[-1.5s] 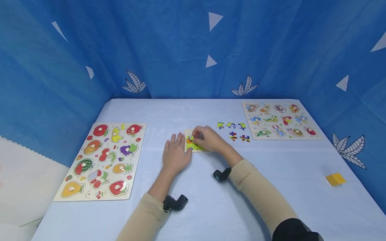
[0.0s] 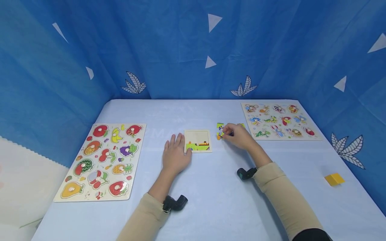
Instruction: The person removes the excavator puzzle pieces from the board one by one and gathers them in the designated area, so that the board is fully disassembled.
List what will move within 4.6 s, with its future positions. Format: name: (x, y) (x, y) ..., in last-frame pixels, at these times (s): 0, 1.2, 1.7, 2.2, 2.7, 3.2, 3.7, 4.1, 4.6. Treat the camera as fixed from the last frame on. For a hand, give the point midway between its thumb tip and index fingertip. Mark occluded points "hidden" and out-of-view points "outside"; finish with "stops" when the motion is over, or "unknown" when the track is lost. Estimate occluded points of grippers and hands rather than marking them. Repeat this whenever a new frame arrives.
red-striped green corner puzzle piece: (205, 146) (205, 146) (205, 146) (205, 146) (205, 146) (206, 144) (211, 146) (230, 148) (247, 152)
right hand: (223, 135) (220, 135) (211, 142) (207, 148) (206, 147) (207, 147) (213, 146) (231, 146) (248, 150)

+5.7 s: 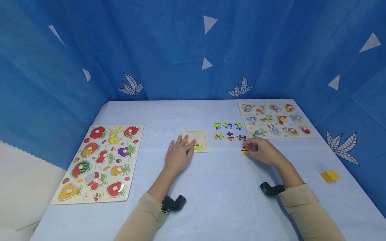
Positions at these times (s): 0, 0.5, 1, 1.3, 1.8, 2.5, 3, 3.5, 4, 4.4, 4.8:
green puzzle piece with red tab: (198, 147) (198, 147) (198, 147) (196, 147) (196, 146) (215, 146) (227, 147) (230, 147) stops
left hand: (194, 145) (187, 141) (184, 142) (184, 142) unknown
right hand: (244, 151) (225, 145) (201, 145) (196, 148) (197, 148) (217, 146) (230, 147) (233, 147) (233, 148) (220, 144) (197, 145)

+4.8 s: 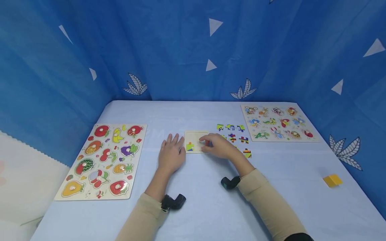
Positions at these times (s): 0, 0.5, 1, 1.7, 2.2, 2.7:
lime green corner puzzle piece: (190, 147) (190, 146) (190, 146) (192, 144) (211, 145) (222, 149)
right hand: (200, 146) (192, 147) (190, 147) (192, 144) (211, 144) (222, 150)

